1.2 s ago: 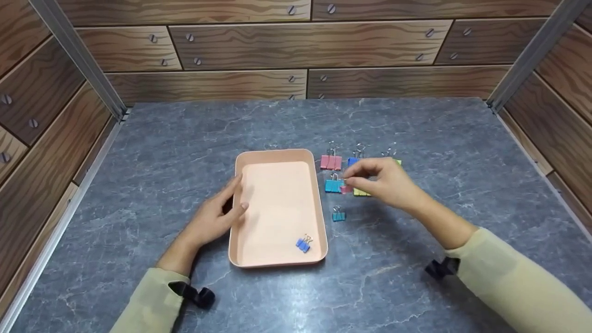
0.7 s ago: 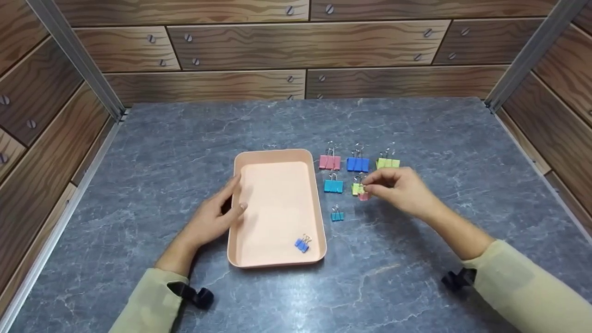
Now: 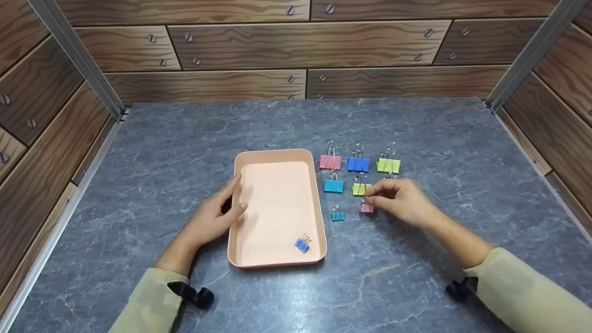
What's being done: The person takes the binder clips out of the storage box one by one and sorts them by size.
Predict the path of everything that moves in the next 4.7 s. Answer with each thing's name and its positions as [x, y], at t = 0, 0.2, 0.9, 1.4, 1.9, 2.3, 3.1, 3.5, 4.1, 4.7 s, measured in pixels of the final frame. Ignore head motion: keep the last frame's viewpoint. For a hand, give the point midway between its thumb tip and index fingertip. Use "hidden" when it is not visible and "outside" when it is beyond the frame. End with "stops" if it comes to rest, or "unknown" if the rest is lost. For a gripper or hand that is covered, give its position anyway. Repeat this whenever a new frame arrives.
right hand: [373, 203] [373, 205] [371, 210] [371, 209] [360, 200] [327, 217] [309, 236] [311, 240] stops

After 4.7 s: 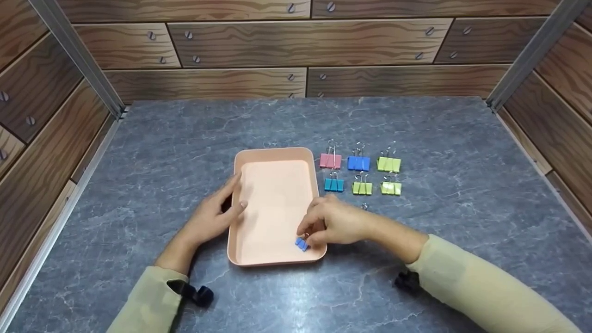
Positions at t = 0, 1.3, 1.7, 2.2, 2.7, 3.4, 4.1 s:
small blue binder clip: [302, 243] [302, 233] [310, 214] [353, 201] [379, 202] [389, 209] [391, 214]
right hand: [311, 243] [309, 229] [318, 213] [359, 198] [384, 197] [393, 203] [394, 209]

